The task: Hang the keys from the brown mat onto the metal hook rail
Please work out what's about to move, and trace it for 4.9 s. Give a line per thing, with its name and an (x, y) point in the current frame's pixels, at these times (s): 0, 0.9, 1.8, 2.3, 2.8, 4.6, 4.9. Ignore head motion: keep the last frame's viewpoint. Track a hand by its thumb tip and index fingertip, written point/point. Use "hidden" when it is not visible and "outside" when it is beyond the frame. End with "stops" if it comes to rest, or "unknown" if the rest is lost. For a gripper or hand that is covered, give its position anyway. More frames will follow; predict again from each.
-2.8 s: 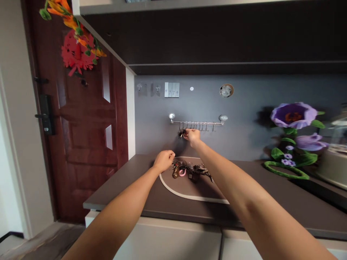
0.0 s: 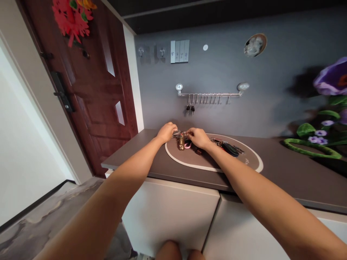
keys with brown wooden pendant: (181, 142) (179, 131) (183, 130) (189, 130) (187, 135) hidden (196, 116)
left hand: (176, 129)/(177, 132) (177, 117)/(178, 122) (178, 116)/(178, 121) (182, 120)/(180, 125) (186, 126)/(184, 132) (182, 129)/(182, 132) (181, 130)/(182, 132)
right hand: (188, 134)/(185, 134) (182, 131)/(180, 129) (187, 125)/(185, 125) (192, 121)/(191, 123) (194, 120)/(192, 120) unknown

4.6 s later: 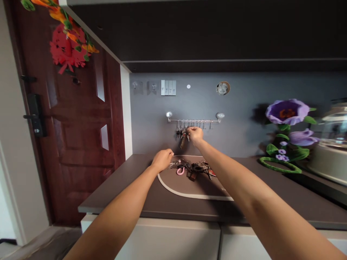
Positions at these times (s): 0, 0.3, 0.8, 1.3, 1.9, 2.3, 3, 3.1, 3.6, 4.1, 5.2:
silver keys on a ring: (175, 165) (175, 165) (175, 165) (175, 165) (175, 165) (175, 162) (177, 155) (177, 155) (178, 153) (181, 155) (189, 151)
left hand: (173, 153)/(173, 156) (172, 154)/(173, 156) (172, 157)/(174, 157) (175, 162)/(173, 162) (172, 161)/(172, 163) (170, 157)/(171, 160) (173, 149)/(173, 153) (174, 148)/(174, 153) (174, 146)/(175, 152) (174, 148)/(174, 154) (173, 151)/(173, 157)

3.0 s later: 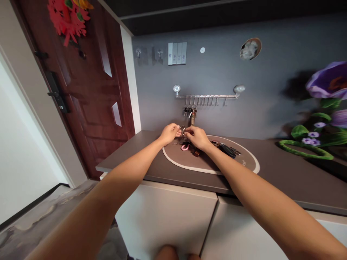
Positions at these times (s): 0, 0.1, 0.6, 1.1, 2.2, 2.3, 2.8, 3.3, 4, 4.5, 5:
silver keys on a ring: (183, 132) (183, 131) (184, 130) (187, 132) (197, 128) (197, 127) (200, 116) (199, 110) (196, 113) (196, 114) (199, 112)
left hand: (180, 126)/(180, 130) (181, 125)/(181, 130) (181, 123)/(181, 129) (181, 125)/(181, 131) (180, 128)/(180, 134) (180, 129)/(180, 134) (182, 130)/(182, 136) (182, 130)/(181, 136) (182, 129)/(181, 136) (181, 130)/(182, 134) (182, 135)/(185, 134)
right hand: (186, 133)/(184, 131) (186, 132)/(184, 131) (187, 129)/(186, 130) (190, 126)/(190, 129) (198, 121)/(197, 124) (199, 120)/(198, 124) (204, 107)/(202, 112) (204, 101)/(202, 104) (201, 106)/(200, 107) (200, 110)/(199, 108) (199, 116)/(199, 113)

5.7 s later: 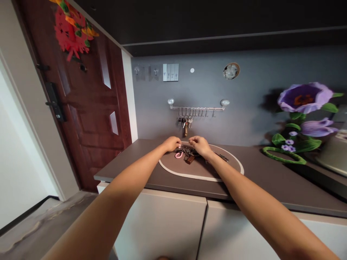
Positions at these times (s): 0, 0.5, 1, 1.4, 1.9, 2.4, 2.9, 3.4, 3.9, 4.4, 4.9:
keys with pink loop strap: (179, 154) (178, 153) (177, 149) (175, 143) (176, 141) (183, 145) (188, 145) (191, 137) (195, 127) stops
left hand: (180, 145)/(181, 146) (178, 142)/(179, 144) (175, 135)/(175, 137) (173, 131)/(173, 133) (173, 127)/(174, 128) (181, 130)/(181, 132) (185, 132)/(185, 134) (184, 135)/(185, 136) (184, 139)/(185, 142) stops
right hand: (190, 141)/(188, 141) (189, 142)/(186, 141) (188, 143)/(185, 142) (187, 143)/(183, 142) (186, 139)/(183, 138) (185, 135)/(183, 134) (188, 134)/(187, 136) (193, 127)/(193, 130) (197, 116)/(197, 116) (196, 116)/(196, 117) (195, 119)/(195, 119)

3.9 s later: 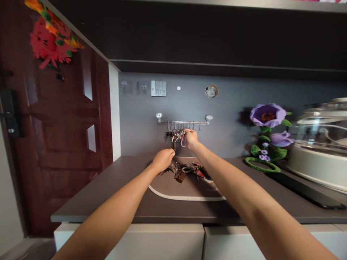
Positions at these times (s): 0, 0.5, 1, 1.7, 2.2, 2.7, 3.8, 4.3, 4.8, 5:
small silver key: hidden hidden hidden hidden hidden (173, 161) (176, 158) (180, 151) (186, 142) (188, 138)
right hand: (185, 130)/(185, 130) (183, 129)/(184, 130) (183, 132)/(183, 133) (183, 139)/(183, 138) (177, 156)/(178, 154) (178, 164)/(178, 161) (177, 157)/(180, 157) (179, 149)/(181, 149) (185, 139)/(185, 141) (188, 134)/(188, 136)

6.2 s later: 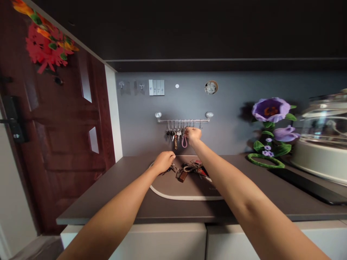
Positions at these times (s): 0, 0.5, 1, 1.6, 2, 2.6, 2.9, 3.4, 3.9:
bunch of long keys with black head: (171, 169) (171, 169) (171, 169) (171, 169) (170, 169) (171, 162) (171, 162) (172, 162) (173, 160)
left hand: (175, 156)/(175, 159) (174, 156)/(175, 159) (171, 154)/(173, 156) (172, 162)/(174, 161) (172, 163)/(172, 164) (169, 152)/(170, 154) (169, 150)/(170, 152) stops
right hand: (186, 128)/(186, 128) (187, 130)/(187, 130) (187, 133)/(186, 132) (179, 161)/(176, 160) (177, 161)/(175, 161) (176, 159)/(174, 158) (172, 158)/(173, 156) (174, 156)/(174, 156) (176, 155)/(174, 154)

